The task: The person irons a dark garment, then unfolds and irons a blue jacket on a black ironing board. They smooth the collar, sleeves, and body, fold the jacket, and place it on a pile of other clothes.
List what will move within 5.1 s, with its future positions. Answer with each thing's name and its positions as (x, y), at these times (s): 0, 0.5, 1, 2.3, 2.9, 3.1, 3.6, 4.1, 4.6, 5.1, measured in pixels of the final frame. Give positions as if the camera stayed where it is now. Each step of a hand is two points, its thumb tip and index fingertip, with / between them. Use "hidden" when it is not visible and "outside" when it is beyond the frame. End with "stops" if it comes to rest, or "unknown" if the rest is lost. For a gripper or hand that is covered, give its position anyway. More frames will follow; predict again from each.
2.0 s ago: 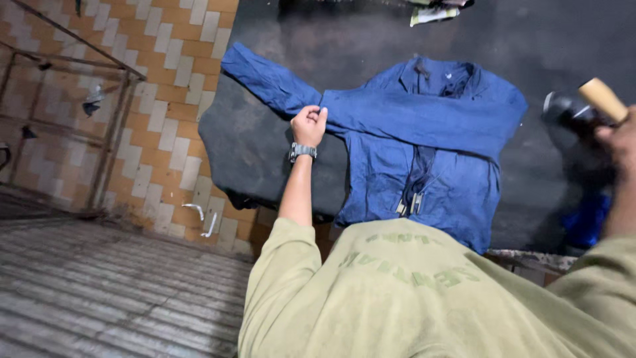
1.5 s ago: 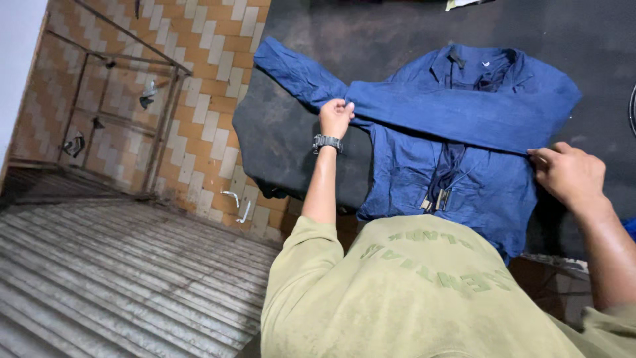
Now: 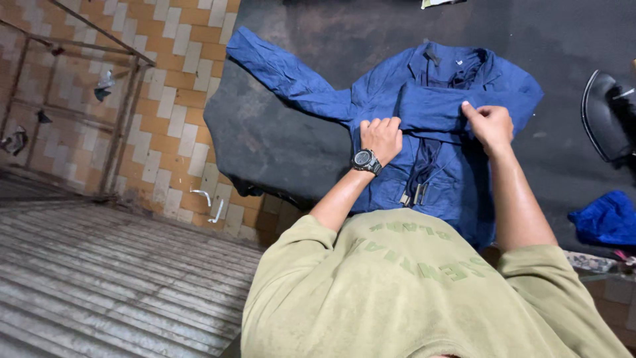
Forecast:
blue jacket: (432, 134) (432, 133) (439, 133) (433, 136) (436, 146) (438, 146) (439, 148) (437, 150) (432, 147) (429, 145)
black iron with wooden handle: (610, 114) (610, 114) (610, 127) (584, 109) (623, 120) outside stops
left hand: (399, 127)/(398, 123) (392, 128)/(395, 121) (396, 128)/(400, 122) (299, 87)/(283, 92) (424, 137)/(427, 132) (382, 86)/(388, 81) (377, 80)/(379, 77) (371, 78)/(369, 74) (374, 70)/(371, 60) (375, 91)/(367, 77)
right hand: (465, 102)/(472, 117) (462, 118)/(483, 98) (596, 135)/(608, 126) (563, 123)/(584, 101) (601, 130)/(559, 122) (536, 158)/(546, 155) (565, 141)/(563, 143) (547, 132)/(541, 139) (535, 148)/(552, 159) (560, 134)/(571, 131)

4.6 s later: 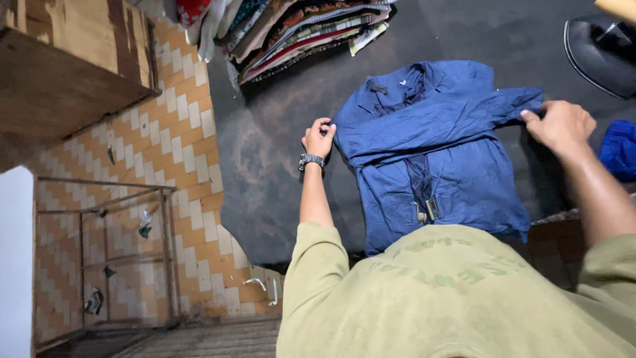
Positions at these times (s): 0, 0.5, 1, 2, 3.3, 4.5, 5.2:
blue jacket: (427, 151) (423, 151) (416, 149) (414, 155) (424, 146) (428, 153) (429, 151)
black iron with wooden handle: (602, 50) (602, 50) (602, 50) (602, 50) (592, 56) (492, 101) (608, 40)
left hand: (337, 119)/(331, 113) (345, 136)/(333, 129) (356, 179)/(363, 160) (468, 129)/(464, 111) (340, 115)/(337, 116) (332, 126)/(331, 127) (377, 155)/(363, 136)
right hand: (519, 111)/(542, 112) (532, 89)/(542, 81) (537, 85)/(543, 79) (526, 99)/(530, 93) (568, 76)/(579, 63) (508, 102)/(506, 83) (527, 99)/(552, 93)

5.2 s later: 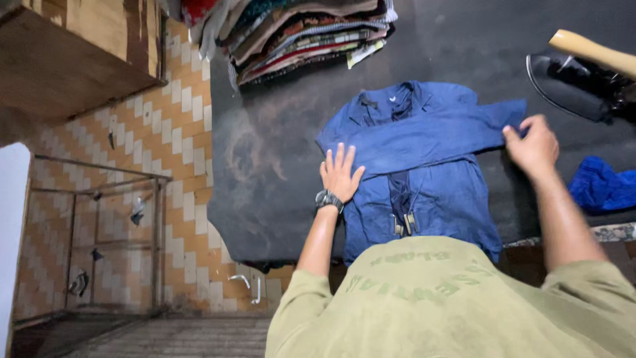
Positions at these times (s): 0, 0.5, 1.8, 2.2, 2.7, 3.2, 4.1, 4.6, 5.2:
blue jacket: (412, 167) (405, 164) (403, 167) (403, 167) (403, 167) (403, 167) (403, 167) (403, 167) (404, 123)
black iron with wooden handle: (581, 80) (581, 80) hidden (410, 139) (423, 127) (420, 131) (450, 111) (557, 98) (557, 98)
left hand: (361, 167)/(350, 147) (382, 138)/(362, 119) (304, 180)/(303, 178) (308, 172)/(302, 169) (353, 135)/(357, 125) (342, 142)/(339, 134) (294, 213)/(285, 208) (343, 231)/(344, 213) (335, 147)/(338, 156)
right hand: (507, 127)/(531, 124) (405, 167)/(408, 150) unknown

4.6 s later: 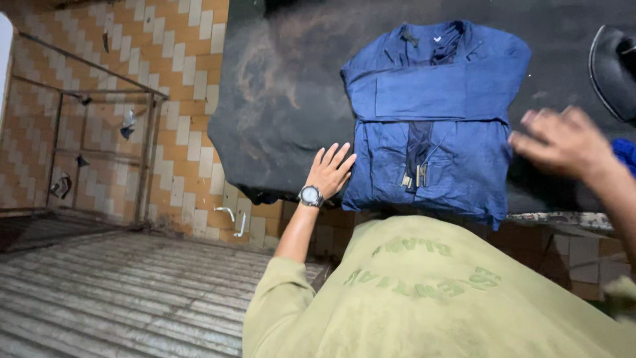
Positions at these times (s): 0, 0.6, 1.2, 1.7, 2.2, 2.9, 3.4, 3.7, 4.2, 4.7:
blue jacket: (433, 119) (446, 67) (440, 76) (441, 100) (445, 98) (440, 94) (442, 92) (442, 92) (442, 95) (437, 97)
black iron with wooden handle: (614, 70) (614, 70) (614, 70) (614, 70) (614, 70) (614, 70) (614, 70) (627, 67) (577, 66) (482, 41)
left hand: (348, 175)/(354, 156) (364, 78)/(364, 91) (358, 91)/(353, 90) (361, 82)/(349, 85) (362, 69)/(360, 65) (381, 77)/(375, 61) (392, 81)/(376, 61) (358, 102)/(350, 90) (362, 140)/(358, 139) (361, 138)/(356, 135)
right hand: (535, 143)/(516, 130) (509, 65)/(527, 68) (521, 83)/(531, 82) (518, 68)/(538, 74) (525, 57)/(524, 58) (489, 72)/(501, 57) (471, 81)/(507, 47) outside (586, 65)/(613, 50) (482, 56)/(497, 30)

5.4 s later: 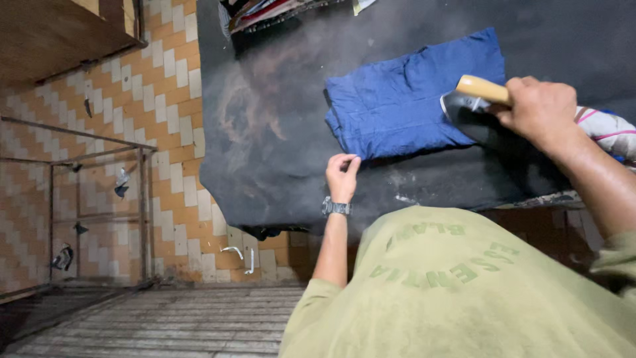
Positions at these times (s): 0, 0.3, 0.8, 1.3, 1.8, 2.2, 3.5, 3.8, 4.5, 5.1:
blue jacket: (415, 101) (414, 99) (419, 98) (421, 94) (412, 104) (412, 104) (403, 49) (417, 56) (417, 103) (417, 110)
black iron with wooden handle: (487, 114) (473, 101) (343, 101) (362, 120) (417, 76) (460, 91) (582, 61) stops
left hand: (354, 160)/(351, 159) (353, 159)/(348, 158) (349, 157)/(346, 158) (343, 157)/(338, 154) (307, 156)/(290, 151) (323, 151)/(303, 144) (422, 135)/(380, 108) (363, 127)/(369, 108) (349, 160)/(342, 159) (357, 126)/(341, 114)
right hand: (490, 114)/(516, 100) (476, 102)/(494, 84) (347, 103)/(351, 85) (369, 126)/(372, 107) (421, 75)/(432, 60) (461, 95)/(477, 69) (421, 9)/(416, 13) (493, 66)/(490, 56) (502, 124)/(508, 126) (452, 92)/(467, 71)

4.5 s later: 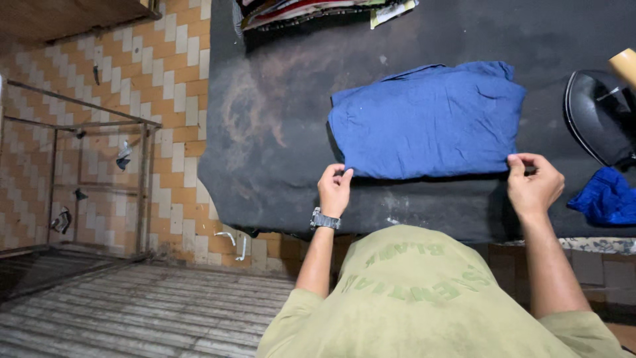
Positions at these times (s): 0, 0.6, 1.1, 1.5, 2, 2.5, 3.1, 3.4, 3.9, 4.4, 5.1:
blue jacket: (427, 123) (426, 131) (431, 134) (429, 138) (431, 133) (432, 133) (434, 130) (428, 130) stops
black iron with wooden handle: (602, 111) (602, 111) (602, 111) (602, 111) (602, 111) (602, 111) (602, 111) (617, 111) (529, 69) (453, 83) (520, 82)
left hand: (350, 173)/(344, 171) (363, 140)/(348, 125) (394, 90)/(384, 88) (393, 93)/(387, 85) (391, 90)/(395, 79) (402, 88)/(405, 78) (423, 85)/(422, 82) (424, 86)/(423, 77) (425, 83)/(421, 79) (368, 106)/(370, 83) (346, 136)/(338, 127)
right hand: (511, 158)/(516, 160) (465, 118)/(483, 98) (454, 84)/(460, 73) (464, 85)/(466, 76) (462, 82)/(462, 81) (452, 90)/(447, 83) (475, 92)/(465, 81) outside (548, 66)/(574, 45) (457, 80)/(465, 55) (512, 84)/(538, 43)

